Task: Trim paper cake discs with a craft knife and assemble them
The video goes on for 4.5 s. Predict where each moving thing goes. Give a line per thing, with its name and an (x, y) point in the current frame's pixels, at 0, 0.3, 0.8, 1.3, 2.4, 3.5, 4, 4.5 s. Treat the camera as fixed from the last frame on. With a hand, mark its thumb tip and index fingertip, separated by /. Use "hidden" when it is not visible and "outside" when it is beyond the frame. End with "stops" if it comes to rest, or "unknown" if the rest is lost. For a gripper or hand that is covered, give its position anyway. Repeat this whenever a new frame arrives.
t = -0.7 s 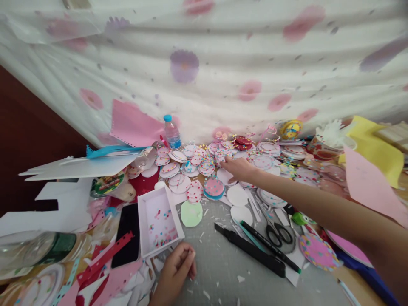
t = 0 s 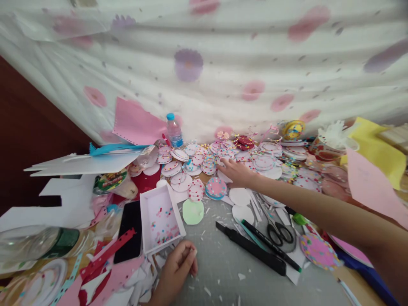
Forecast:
larger polka-dot paper cake disc: hidden hidden hidden hidden (227, 160) (241, 257) (253, 267) (245, 274)
smaller polka-dot paper cake disc: hidden hidden hidden hidden hidden (182, 241) (189, 241) (207, 254)
left hand: (196, 249)/(196, 254) (196, 250)/(197, 254) (196, 249)/(196, 255) (196, 249)/(196, 255) (193, 245)/(197, 249) (179, 246)/(178, 264) (192, 249)/(196, 270) (205, 258)/(202, 287)
right hand: (230, 184)/(218, 167) (226, 179)/(219, 174) (222, 173)/(220, 164) (225, 161)/(225, 155) (234, 158)/(229, 158) (259, 283)/(242, 287) (264, 261)/(258, 260) (257, 271)/(252, 271)

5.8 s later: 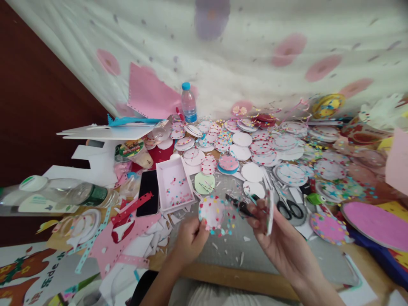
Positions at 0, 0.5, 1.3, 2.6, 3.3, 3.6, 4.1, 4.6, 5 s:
larger polka-dot paper cake disc: (270, 212) (236, 223) (233, 234) (229, 224) (225, 214) (226, 218) (225, 226) (233, 252) (214, 253)
smaller polka-dot paper cake disc: (211, 212) (204, 203) (208, 199) (208, 199) (208, 199) (208, 199) (208, 199) (208, 199) (225, 214)
plain white paper disc: hidden hidden hidden (243, 123) (260, 268) (225, 270) (223, 266) stops
left hand: (208, 221)/(203, 239) (198, 208)/(196, 225) (223, 228)/(213, 247) (208, 211)/(202, 212) (222, 223)/(213, 203) (213, 217)/(206, 214) (215, 228)/(207, 228) (219, 240)/(206, 238) (203, 242)/(191, 243)
right hand: (272, 207)/(259, 206) (257, 241)/(244, 232) (236, 253)/(231, 209) (239, 122)/(240, 119) (280, 274)/(266, 269) (248, 261)/(233, 249) (236, 221)/(237, 221) (250, 241)/(245, 241) (234, 205)/(233, 205)

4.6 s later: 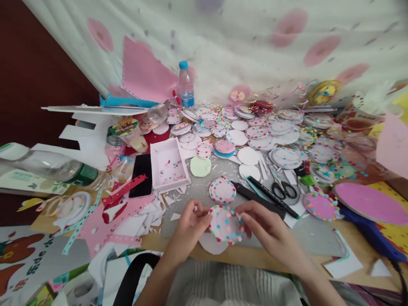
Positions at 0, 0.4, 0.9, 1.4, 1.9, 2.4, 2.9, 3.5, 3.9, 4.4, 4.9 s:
larger polka-dot paper cake disc: (226, 224) (207, 227) (202, 223) (196, 221) (205, 213) (215, 218) (194, 211) (202, 204) (220, 207) (244, 216) (249, 217)
smaller polka-dot paper cake disc: (222, 190) (219, 189) (239, 149) (237, 137) stops
plain white paper disc: (213, 244) (213, 244) (213, 244) (213, 244) (213, 244) (213, 244) (213, 188) (218, 195) (220, 191) stops
left hand: (212, 213)/(199, 214) (196, 216)/(184, 220) (191, 213)/(179, 217) (187, 217)/(173, 219) (194, 208)/(180, 212) (206, 213)/(191, 216) (185, 210)/(169, 211) (193, 202)/(180, 204) (210, 202)/(194, 204) (201, 197)/(206, 195) (212, 173)/(214, 164)
right hand: (244, 213)/(239, 214) (229, 183)/(227, 184) (254, 137)/(254, 139) (230, 212)/(221, 194) (227, 208)/(221, 201) (226, 210)/(231, 228) (223, 209)/(214, 196) (232, 220)/(220, 210) (226, 224)/(231, 194) (248, 227)/(248, 202) (255, 227)/(252, 203)

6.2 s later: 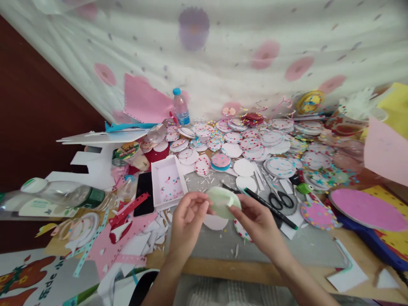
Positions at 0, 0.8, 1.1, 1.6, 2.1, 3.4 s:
light green paper disc: (223, 202) (218, 211) (219, 213) (231, 219) (262, 209) (212, 216)
black craft knife: (231, 190) (231, 190) (231, 190) (231, 190) (231, 190) (249, 207)
left hand: (207, 202)/(205, 198) (206, 211)/(205, 190) (214, 216)/(212, 201) (222, 225)/(218, 207) (218, 200)/(221, 189) (214, 225)/(216, 222)
right hand: (229, 207)/(225, 202) (241, 216)/(226, 207) (226, 219)/(230, 213) (244, 220)/(239, 216) (269, 215)/(269, 203) (257, 212)/(252, 211)

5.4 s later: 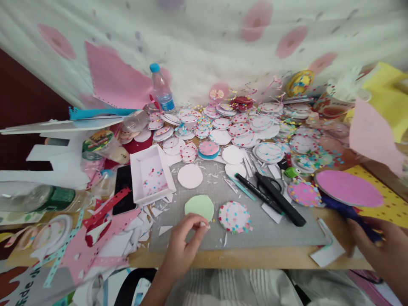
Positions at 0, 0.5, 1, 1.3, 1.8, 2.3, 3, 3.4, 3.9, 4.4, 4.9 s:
larger polka-dot paper cake disc: (235, 217) (235, 217) (235, 204) (240, 197) (244, 196) stops
blue hot glue gun: hidden hidden hidden (316, 224) (293, 224) (246, 223) (237, 223) (236, 225) (237, 226) (239, 230) (239, 225)
left hand: (205, 226)/(209, 226) (238, 226)/(241, 224) (233, 214)/(235, 215) (245, 215)/(247, 213) (219, 224)/(221, 222) (193, 236)/(197, 233) (192, 235)/(196, 229) stops

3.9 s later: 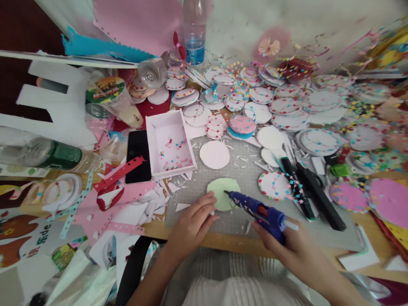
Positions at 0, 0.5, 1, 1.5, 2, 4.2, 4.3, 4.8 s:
light green paper disc: (223, 194) (223, 194) (223, 194) (224, 194) (224, 194) (232, 198) (232, 198) (231, 194)
blue hot glue gun: (263, 215) (263, 220) (263, 214) (263, 212) (258, 213) (402, 228) stops
left hand: (213, 217)/(219, 212) (213, 217)/(219, 211) (213, 217)/(219, 212) (213, 217)/(219, 212) (214, 217)/(219, 212) (218, 197)/(222, 192) (220, 196)/(226, 193) (220, 196)/(229, 185)

